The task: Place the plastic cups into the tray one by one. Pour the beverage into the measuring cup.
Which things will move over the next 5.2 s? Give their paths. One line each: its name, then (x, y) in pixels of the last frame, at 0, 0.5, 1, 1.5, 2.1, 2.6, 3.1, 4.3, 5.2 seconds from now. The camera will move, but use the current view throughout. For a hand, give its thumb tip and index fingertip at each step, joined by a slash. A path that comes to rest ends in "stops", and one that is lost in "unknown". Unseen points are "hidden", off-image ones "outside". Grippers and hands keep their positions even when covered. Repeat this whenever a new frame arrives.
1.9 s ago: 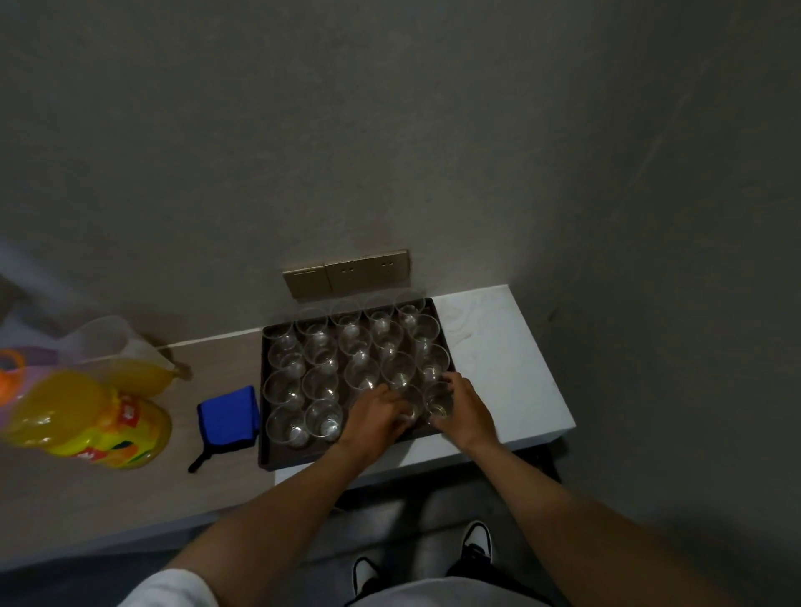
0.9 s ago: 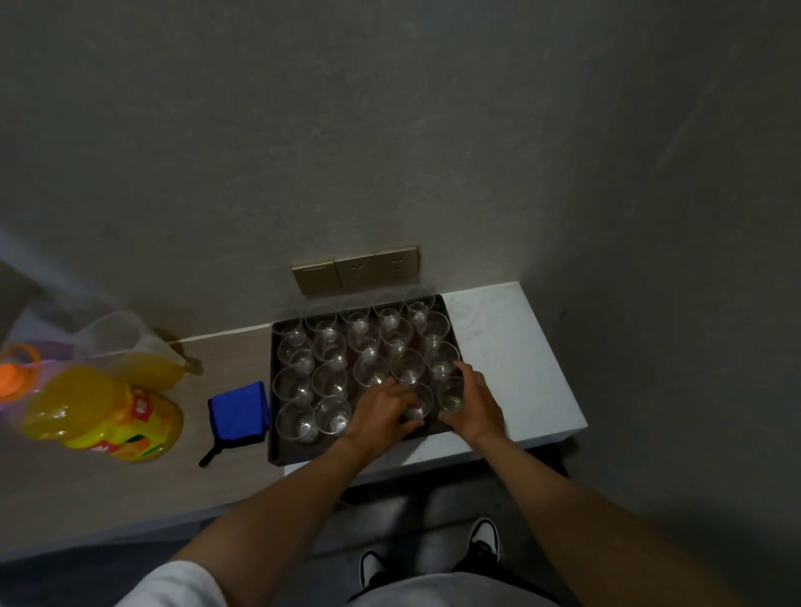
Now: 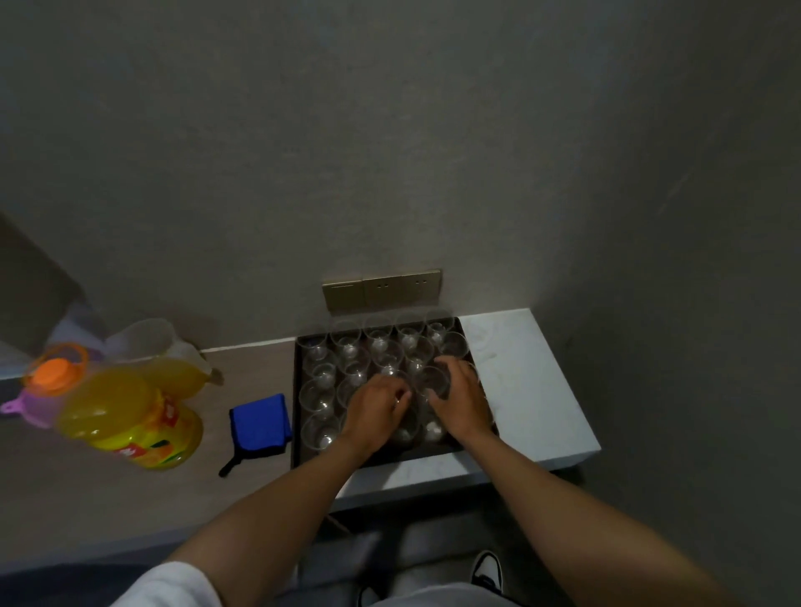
clear plastic measuring jug: (159, 360) (159, 360) (159, 360) (159, 360) (152, 352) (170, 345) (219, 348) (224, 359) (224, 359)
left hand: (410, 392)/(409, 395) (316, 410)/(319, 403) (256, 412)/(258, 406) (222, 391)/(216, 380) (209, 379)/(214, 371) (212, 372)/(221, 375) (241, 376)/(213, 374) (194, 362)/(208, 377) (150, 359)/(159, 353)
right hand: (428, 391)/(433, 363) (347, 400)/(343, 381) (285, 396)/(271, 383) (237, 380)/(227, 370) (174, 353)/(179, 363) (207, 353)/(201, 359) (240, 360)/(245, 369) (212, 409)/(203, 401) (145, 439)/(145, 423)

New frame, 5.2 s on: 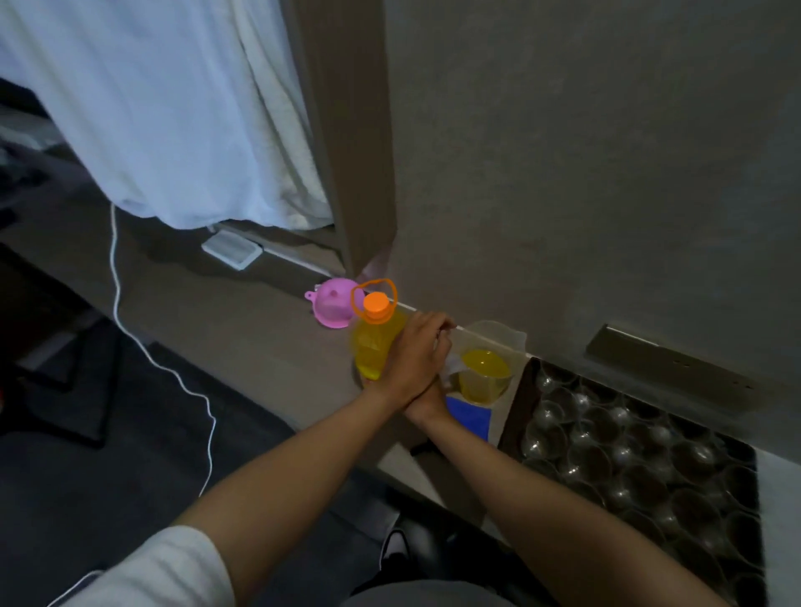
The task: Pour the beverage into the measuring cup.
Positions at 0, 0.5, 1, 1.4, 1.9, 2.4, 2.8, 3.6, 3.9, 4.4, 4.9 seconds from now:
orange bottle cap: (377, 303) hidden hidden hidden hidden (387, 305) (386, 300) (386, 290) (386, 287) hidden hidden
left hand: (443, 333)/(451, 329) (383, 310)/(382, 292) (398, 307)/(372, 299) (397, 296)/(369, 300) (385, 295)/(376, 284) (398, 313)/(382, 291) (390, 294)/(370, 297) (396, 303)/(370, 275) (390, 282)/(367, 273) (369, 269)/(358, 282) (363, 283)/(342, 305)
right hand: (393, 387)/(397, 373) (370, 335)/(399, 304) (360, 352)/(390, 311) (364, 356)/(388, 311) (362, 358)/(388, 307) (361, 357)/(388, 310) (362, 356)/(387, 313) (363, 358)/(390, 312) (363, 354)/(390, 306) (362, 356)/(389, 308) (370, 354)/(389, 300)

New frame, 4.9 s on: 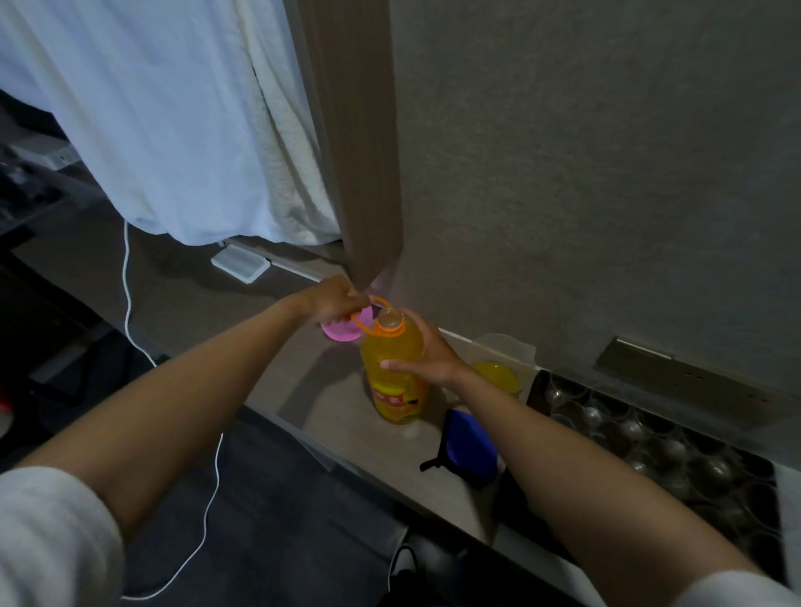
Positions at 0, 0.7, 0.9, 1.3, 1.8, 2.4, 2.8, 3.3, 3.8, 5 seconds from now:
large orange juice bottle: (394, 368) (400, 367) (398, 368) (398, 369) (397, 361) (404, 331) (421, 322) (510, 368) (588, 463) (604, 472)
orange bottle cap: hidden hidden hidden hidden (403, 304) (435, 243) (469, 200) (585, 201) hidden hidden
left hand: (372, 298)/(352, 319) (361, 328)/(371, 318) (360, 335)/(368, 332) (379, 352)/(378, 353) (408, 310)/(397, 316) (428, 250)/(405, 255) (461, 200)/(434, 212) (561, 211)/(533, 230) (662, 354)/(640, 343) (593, 376)/(575, 357)
right hand: (379, 369)/(398, 313) (390, 362)/(423, 325) (387, 362)/(422, 325) (385, 365)/(419, 326) (374, 387)/(427, 336) (371, 372)/(444, 331) (385, 361)/(457, 317) (464, 403)/(554, 342) (534, 473)/(630, 403) (568, 502)/(617, 412)

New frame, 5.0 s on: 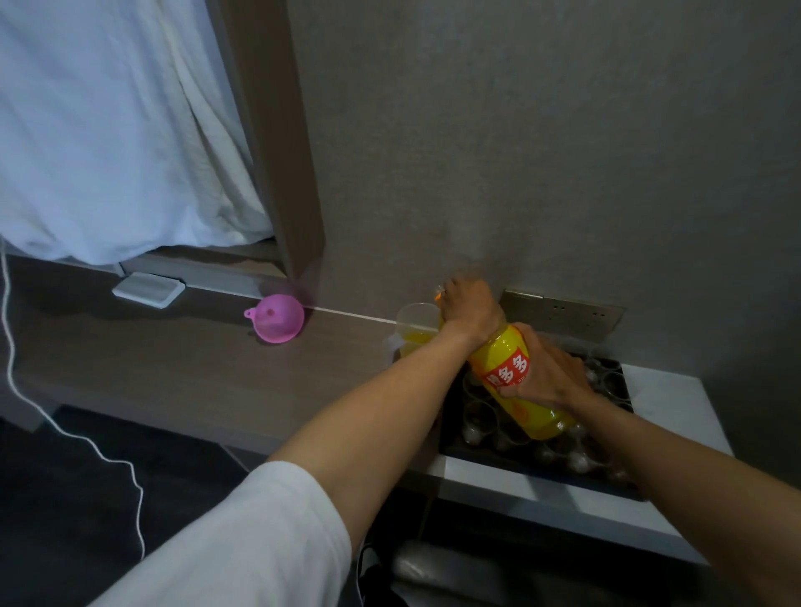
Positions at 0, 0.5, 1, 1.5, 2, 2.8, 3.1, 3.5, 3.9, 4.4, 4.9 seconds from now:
left hand: (488, 300)/(475, 293) (484, 307)/(468, 302) (480, 322)/(462, 313) stops
right hand: (489, 395)/(509, 326) (499, 400)/(513, 328) (502, 405)/(510, 333) (507, 403)/(511, 330) (512, 401)/(516, 328) (508, 401)/(512, 329) (508, 401)/(512, 327) (510, 398)/(514, 325) stops

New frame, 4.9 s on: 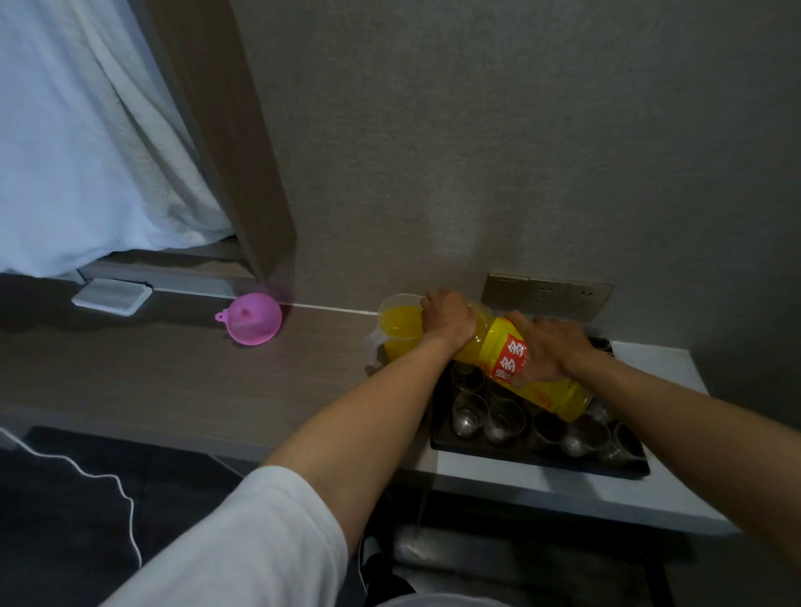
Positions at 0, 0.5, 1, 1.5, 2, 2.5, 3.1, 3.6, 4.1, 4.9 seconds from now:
large orange juice bottle: (507, 354) (507, 352) (504, 352) (503, 349) (495, 337) (474, 321) (394, 340) (328, 360) (321, 340) (327, 333)
orange bottle cap: hidden hidden hidden hidden hidden (469, 218) (408, 209) (333, 240) (328, 253) (332, 267)
left hand: (465, 307)/(447, 301) (462, 305)/(445, 300) (461, 304)/(445, 297) (460, 298)/(444, 294) (464, 268)/(448, 255) (457, 224)/(459, 211) (395, 214)/(405, 201) (324, 247)/(333, 233) (320, 256)/(328, 248) (327, 268)/(331, 264)
right hand: (504, 390)/(504, 314) (503, 388)/(502, 313) (502, 387)/(501, 313) (497, 383)/(498, 311) (477, 365)/(494, 294) (449, 339)/(483, 278) (369, 363)/(408, 295) (301, 385)/(350, 310) (298, 347)/(332, 315) (316, 344)/(346, 318)

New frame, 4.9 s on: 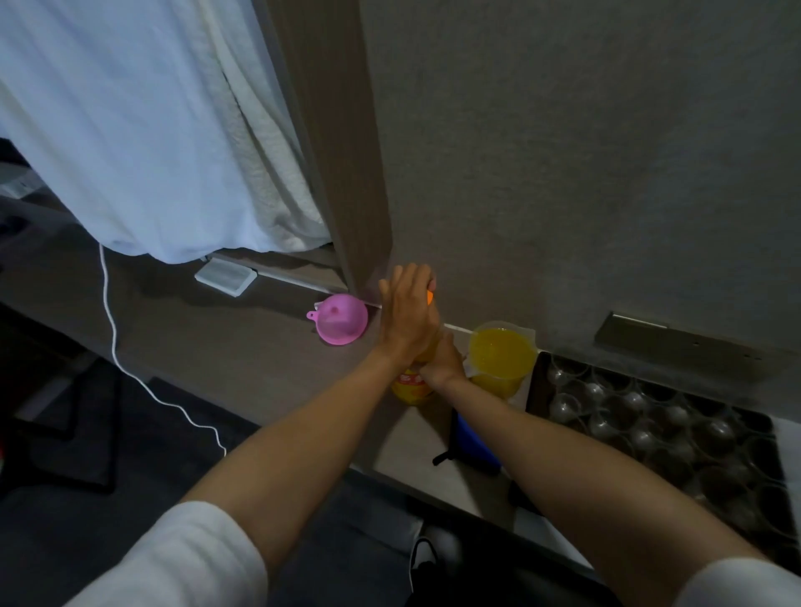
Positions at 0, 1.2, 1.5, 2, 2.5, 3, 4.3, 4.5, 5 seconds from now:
clear plastic measuring jug: (499, 358) (499, 358) (499, 358) (499, 358) (499, 358) (499, 358) (505, 365) (507, 364) (516, 363)
orange bottle cap: (429, 297) (414, 292) (411, 291) (405, 296) (407, 296) (406, 297) (399, 300) stops
left hand: (423, 296)/(429, 293) (409, 281)/(398, 276) (412, 296)/(413, 289) (406, 309)/(391, 304) (410, 303)/(401, 289) (400, 310)/(414, 290) (464, 373)/(457, 374) (468, 375)/(458, 381) (500, 391)/(498, 396)
right hand: (399, 365)/(433, 339) (386, 356)/(423, 316) (383, 346)/(420, 306) (384, 346)/(417, 305) (386, 345)/(416, 306) (388, 346)/(421, 307) (467, 375)/(453, 382) (469, 375)/(461, 384) (506, 386)/(498, 386)

